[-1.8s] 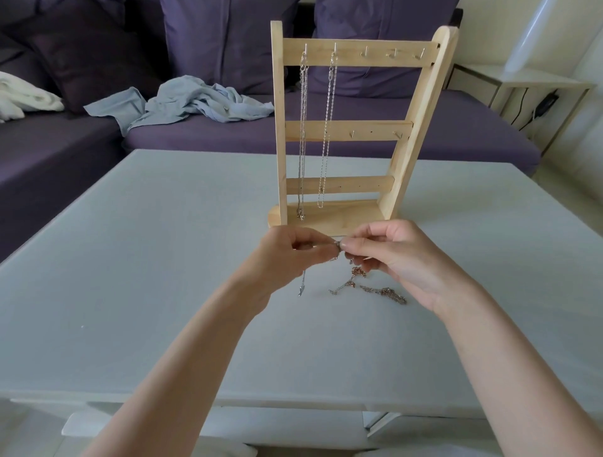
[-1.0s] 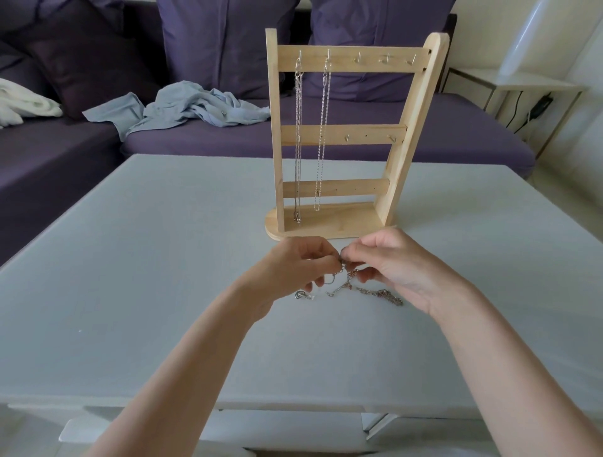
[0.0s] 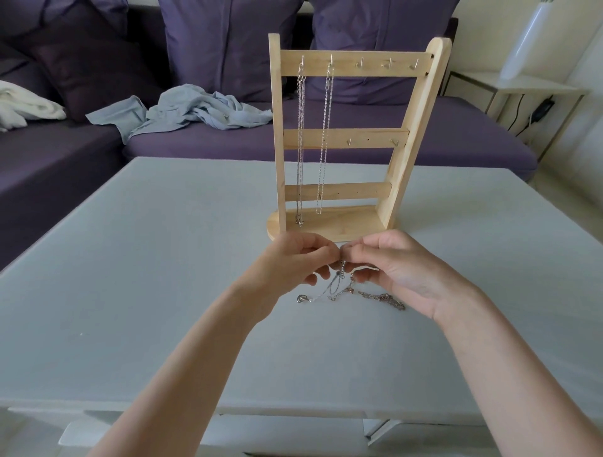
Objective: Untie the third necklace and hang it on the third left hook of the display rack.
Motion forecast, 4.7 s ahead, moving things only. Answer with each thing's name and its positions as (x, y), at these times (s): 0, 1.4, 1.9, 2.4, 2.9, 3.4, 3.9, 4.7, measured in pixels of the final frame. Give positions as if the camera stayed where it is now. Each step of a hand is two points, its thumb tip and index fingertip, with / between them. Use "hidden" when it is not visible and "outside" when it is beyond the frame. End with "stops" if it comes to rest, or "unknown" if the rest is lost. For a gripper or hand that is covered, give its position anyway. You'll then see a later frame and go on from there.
silver necklace with heart pendant: (337, 275) (337, 274) (334, 267) (338, 279) (325, 263) (330, 278) (344, 277) (329, 265)
left hand: (338, 250)/(344, 263) (342, 257)/(337, 239) (331, 248)/(329, 235) (344, 261)/(339, 243) (324, 243)/(320, 230) (330, 262)/(328, 244) (342, 265)/(340, 243) (321, 236)/(316, 226)
right hand: (339, 256)/(330, 264) (337, 256)/(338, 238) (332, 252)/(333, 231) (337, 264)/(336, 246) (335, 245)/(340, 224) (333, 269)/(329, 240) (344, 272)/(337, 245) (335, 246)/(325, 241)

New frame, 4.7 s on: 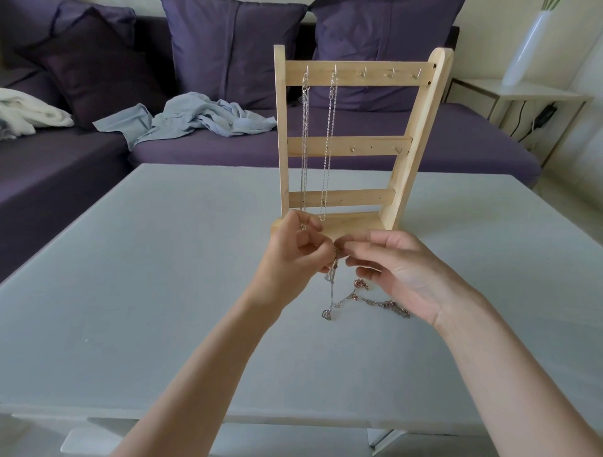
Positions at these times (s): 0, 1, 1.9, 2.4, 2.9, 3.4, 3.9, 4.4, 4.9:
silver necklace with heart pendant: (333, 272) (343, 283) (336, 278) (342, 292) (348, 294) (348, 295) (346, 285) (341, 280) (337, 290)
left hand: (325, 243)/(320, 233) (338, 264)/(347, 270) (331, 256)/(337, 268) (343, 274)/(343, 279) (347, 280)/(348, 292) (349, 281)/(343, 276) (350, 263)/(337, 256) (338, 254)/(329, 248) (334, 271)/(339, 271)
right hand: (339, 253)/(329, 248) (341, 261)/(339, 272) (338, 258)/(336, 268) (343, 280)/(343, 282) (351, 277)/(357, 285) (352, 278)/(352, 283) (348, 267)/(349, 273) (339, 265)/(341, 264) (337, 269)/(342, 272)

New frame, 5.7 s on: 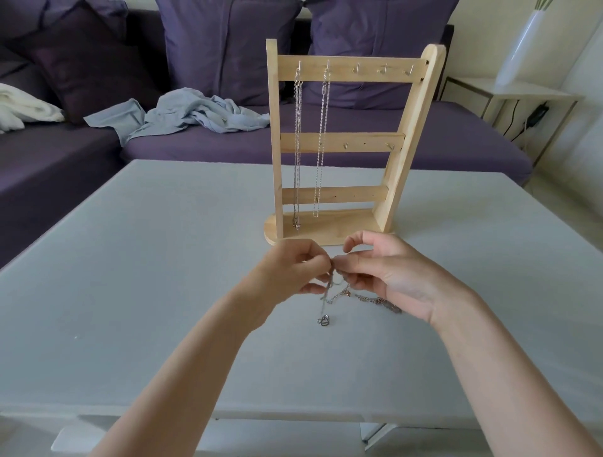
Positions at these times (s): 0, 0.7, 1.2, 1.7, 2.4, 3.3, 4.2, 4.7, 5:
silver necklace with heart pendant: (329, 283) (334, 260) (324, 263) (328, 261) (334, 271) (324, 274) (327, 257) (329, 259) (334, 262)
left hand: (328, 259)/(333, 268) (320, 245)/(321, 252) (316, 249)/(316, 251) (315, 246)/(323, 247) (321, 259)/(324, 259) (317, 256)/(328, 253) (314, 252)/(327, 259) (322, 246)/(327, 256) (324, 245)/(325, 244)
right hand: (329, 265)/(341, 252) (355, 227)/(357, 221) (347, 231)/(350, 220) (348, 234)/(346, 227) (344, 264)/(338, 247) (331, 258)/(331, 239) (348, 241)/(340, 242) (330, 259)/(328, 259) (334, 254)/(334, 261)

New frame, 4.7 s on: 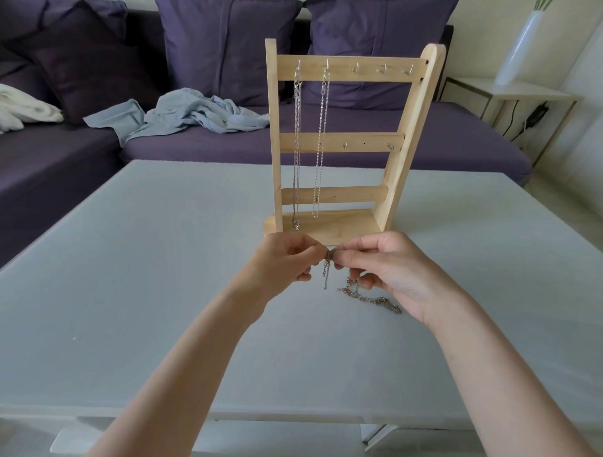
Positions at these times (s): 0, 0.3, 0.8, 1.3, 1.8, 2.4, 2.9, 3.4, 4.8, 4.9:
silver necklace with heart pendant: (329, 259) (334, 262) (335, 262) (332, 265) (342, 273) (334, 252) (335, 263) (333, 273) (346, 269) (350, 269)
left hand: (322, 246)/(326, 257) (324, 245)/(325, 245) (331, 252)/(331, 243) (327, 252)/(330, 246) (335, 267)/(343, 263) (320, 247)/(331, 263) (322, 242)/(331, 254) (328, 252)/(335, 262) (343, 253)/(339, 236) (342, 259)/(339, 245)
right hand: (330, 259)/(328, 259) (334, 254)/(334, 262) (333, 252)/(330, 262) (329, 261)/(333, 256) (340, 264)/(345, 251) (334, 251)/(329, 254) (328, 262)/(332, 259) (325, 264)/(334, 262) (334, 259)/(343, 263) (341, 251)/(357, 256)

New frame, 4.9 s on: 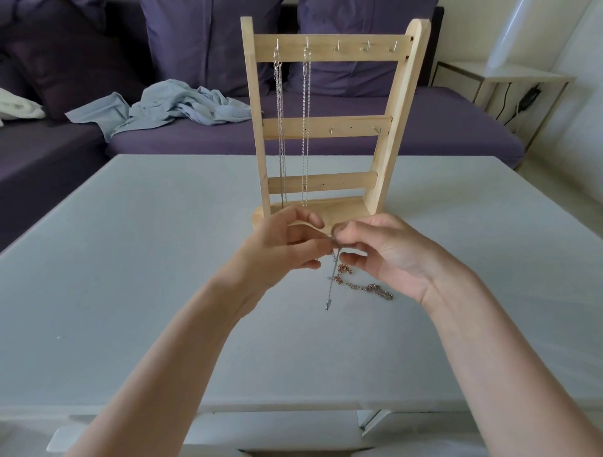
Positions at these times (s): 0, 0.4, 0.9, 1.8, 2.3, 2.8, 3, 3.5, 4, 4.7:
silver necklace with heart pendant: (336, 255) (341, 240) (331, 258) (314, 248) (318, 245) (332, 249) (335, 245) (330, 240) (322, 252) (324, 263)
left hand: (328, 246)/(325, 231) (314, 244)/(330, 244) (331, 243)/(334, 243) (292, 211)/(293, 213) (289, 223)/(283, 222) (319, 238)/(323, 239) (330, 243)/(339, 244) (321, 240)/(332, 247) (321, 231)/(330, 246) (323, 231)/(333, 253)
right hand: (326, 238)/(343, 242) (345, 224)/(352, 225) (332, 238)/(340, 225) (338, 240)/(336, 235) (348, 225)/(348, 229) (342, 204)/(336, 206) (352, 197)/(338, 188) (385, 206)/(373, 203) (336, 230)/(335, 234) (323, 241)/(328, 241)

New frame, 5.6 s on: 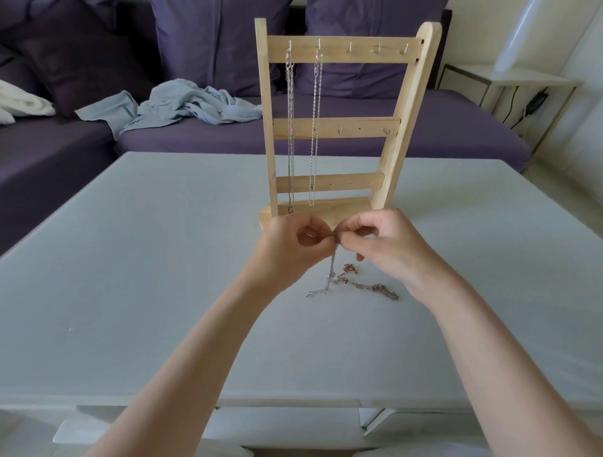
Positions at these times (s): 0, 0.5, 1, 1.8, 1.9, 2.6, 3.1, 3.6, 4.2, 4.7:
silver necklace with heart pendant: (334, 256) (329, 265) (329, 259) (331, 260) (333, 260) (328, 258) (327, 260) (330, 265) (332, 267) (328, 269)
left hand: (332, 240)/(334, 243) (338, 245)/(330, 229) (328, 234)/(330, 227) (327, 234)/(332, 240) (329, 236)/(334, 244) (323, 232)/(326, 237) (327, 234)/(323, 226) (332, 240)/(324, 226) (335, 243)/(328, 230) (330, 249)/(321, 231)
right hand: (335, 236)/(331, 241) (334, 240)/(327, 244) (329, 229)/(324, 240) (330, 241)/(337, 231) (334, 240)/(339, 230) (325, 234)/(332, 218) (328, 238)/(329, 218) (328, 251)/(328, 224) (335, 251)/(335, 230) (327, 252)/(325, 229)

